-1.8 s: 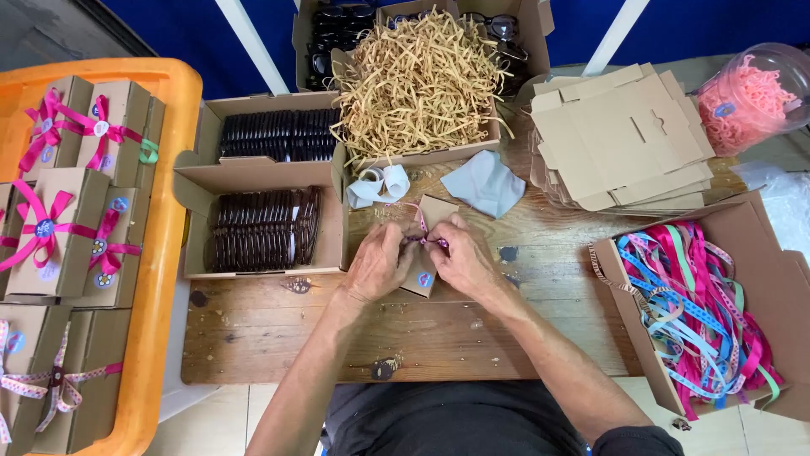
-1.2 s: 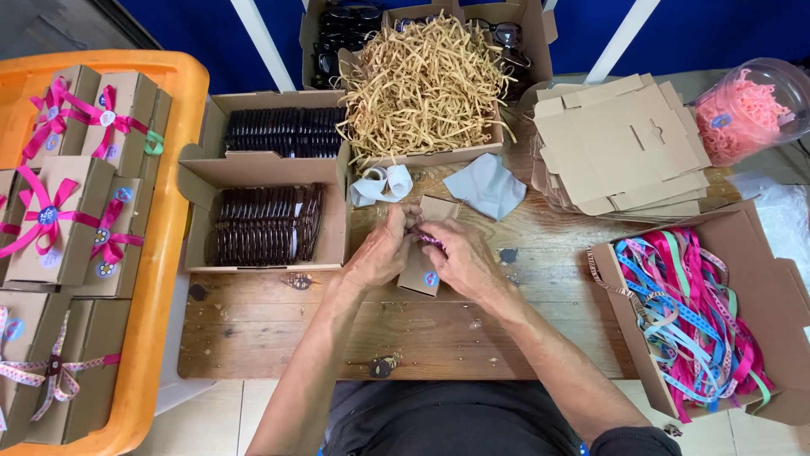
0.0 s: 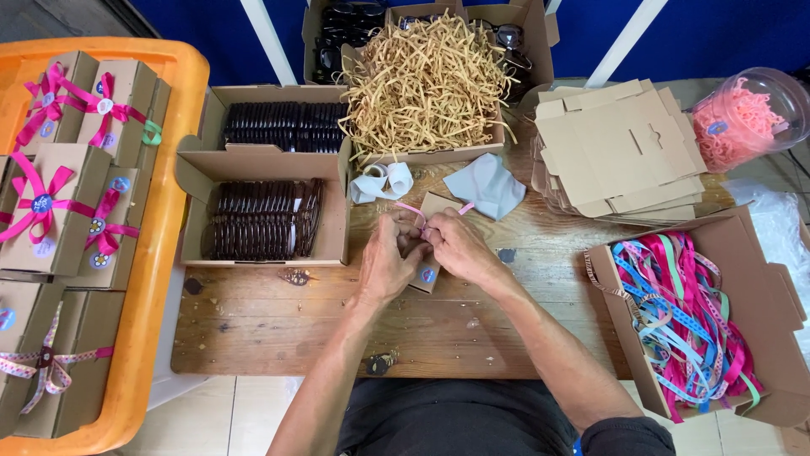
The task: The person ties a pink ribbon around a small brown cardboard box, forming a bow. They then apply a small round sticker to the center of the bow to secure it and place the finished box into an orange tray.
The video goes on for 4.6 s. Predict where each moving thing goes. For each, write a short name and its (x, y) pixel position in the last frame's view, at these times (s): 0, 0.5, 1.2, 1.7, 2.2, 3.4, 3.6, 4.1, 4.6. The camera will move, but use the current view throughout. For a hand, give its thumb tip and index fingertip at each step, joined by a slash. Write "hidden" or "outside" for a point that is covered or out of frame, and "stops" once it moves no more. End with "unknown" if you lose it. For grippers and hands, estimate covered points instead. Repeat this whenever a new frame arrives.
left hand: (428, 249)/(415, 230) (418, 251)/(418, 220) (398, 243)/(401, 241) (410, 248)/(412, 233) (406, 247)/(409, 244) (401, 241)/(396, 242) (404, 237)/(405, 235) (396, 238)/(392, 228) (395, 238)/(393, 229)
right hand: (428, 231)/(430, 237) (427, 232)/(429, 236) (452, 239)/(444, 240) (445, 240)/(444, 240) (445, 240)/(448, 242) (450, 241)/(442, 244) (449, 244)/(445, 247) (452, 247)/(441, 255) (456, 254)/(421, 243)

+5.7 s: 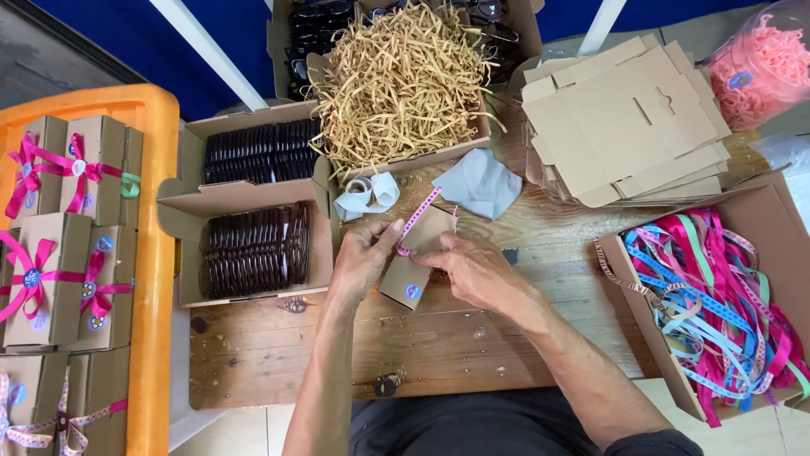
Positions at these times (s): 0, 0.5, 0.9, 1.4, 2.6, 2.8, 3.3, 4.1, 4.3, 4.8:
pink dotted ribbon: (406, 243) (407, 245) (415, 241) (414, 242) (419, 243) (417, 238) (423, 246) (426, 251) (424, 250) (420, 242)
left hand: (404, 222)/(408, 236) (400, 245)/(401, 225) (408, 252)/(411, 239) (407, 252)/(407, 241) (416, 252)/(418, 248) stops
right hand: (454, 268)/(418, 260) (455, 268)/(414, 256) (458, 270)/(420, 260) (455, 272)/(423, 259) (446, 271)/(442, 269) (456, 266)/(435, 260) (437, 230)/(414, 217) (436, 247)/(440, 255) (434, 238)/(435, 245) (421, 228)/(418, 235)

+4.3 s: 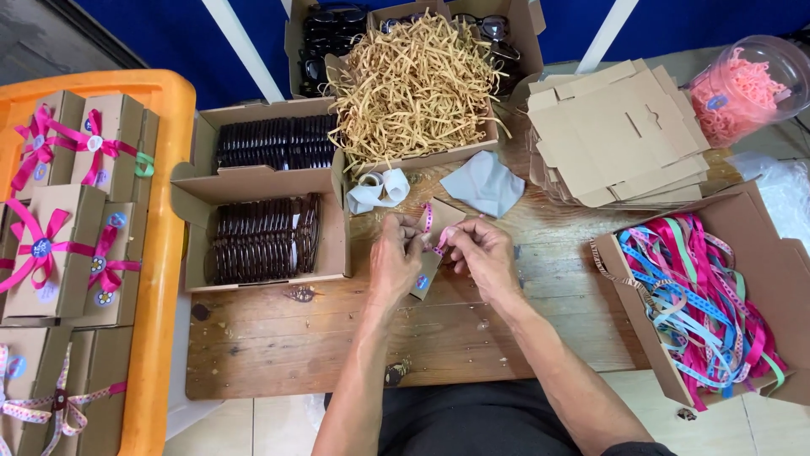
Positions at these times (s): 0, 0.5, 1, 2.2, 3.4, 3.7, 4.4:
pink dotted ribbon: (435, 241) (432, 232) (429, 235) (424, 239) (417, 241) stops
left hand: (426, 239)/(417, 227) (428, 241)/(422, 227) (429, 240)/(419, 224) (416, 232)/(420, 228) (413, 239)/(413, 228) (400, 251)/(404, 237) (402, 261)/(400, 259)
right hand: (447, 228)/(447, 234) (434, 218)/(431, 225) (431, 232)/(446, 229) (429, 247)/(426, 243) (438, 256)/(427, 256) stops

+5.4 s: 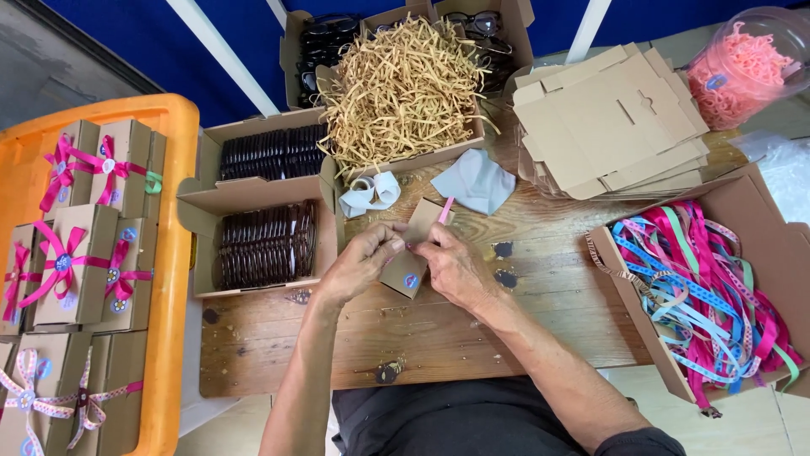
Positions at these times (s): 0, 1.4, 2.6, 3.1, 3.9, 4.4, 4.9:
left hand: (401, 242)/(398, 254) (392, 260)/(388, 244) (399, 248)/(395, 242) (410, 252)/(418, 240) (403, 249)/(410, 230) (402, 248)/(396, 225) (406, 246)/(415, 236)
right hand: (425, 253)/(417, 256) (425, 252)/(416, 257) (426, 252)/(414, 256) (429, 254)/(422, 260) (426, 254)/(417, 257) (414, 239)/(412, 229) (416, 234)/(412, 224)

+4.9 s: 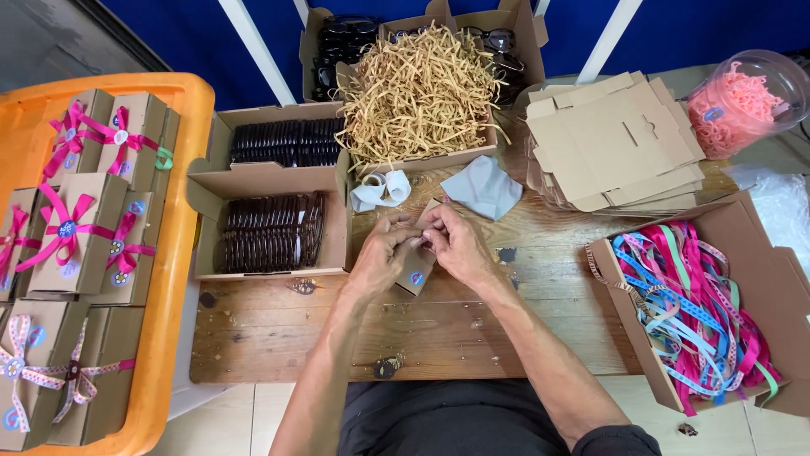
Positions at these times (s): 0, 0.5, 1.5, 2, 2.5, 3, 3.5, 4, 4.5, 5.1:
pink dotted ribbon: (423, 238) (424, 239) (438, 243) (429, 234) (433, 236) (431, 237) (431, 240) (427, 242) (426, 245) (418, 238)
right hand: (427, 231)/(424, 221) (426, 231)/(427, 222) (446, 238)/(440, 250) (427, 241)/(423, 244) (430, 242)/(433, 249) (429, 247)/(434, 253) (436, 254)/(447, 259) (433, 257)/(442, 263) (431, 257)/(441, 260) (420, 249)/(435, 253)

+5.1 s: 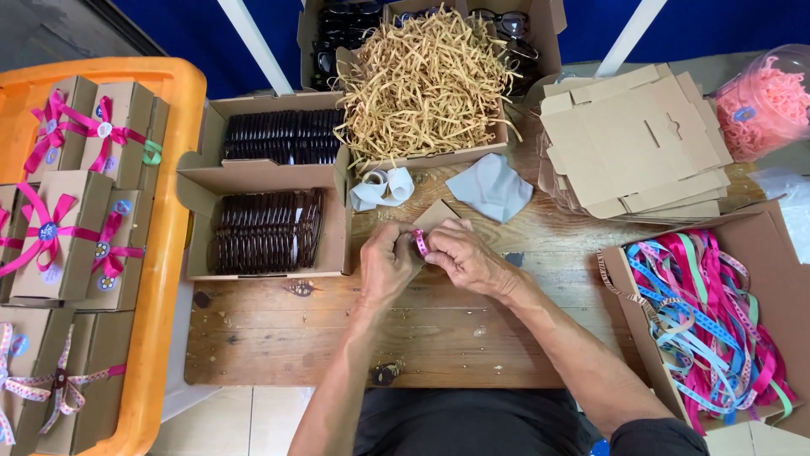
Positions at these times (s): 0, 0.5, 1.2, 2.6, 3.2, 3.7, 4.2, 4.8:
left hand: (405, 237)/(415, 232) (416, 244)/(421, 241) (415, 253)/(408, 232) (406, 251)/(408, 248) (418, 261)/(416, 252) (416, 263)/(409, 260) (404, 271)/(400, 267) (421, 284)/(408, 250)
right hand: (423, 257)/(439, 261) (425, 255)/(436, 261) (417, 247)/(413, 248) (429, 249)/(429, 258) (428, 246)/(427, 250) (418, 251)/(416, 256) (435, 247)/(435, 253) (442, 237)/(448, 232)

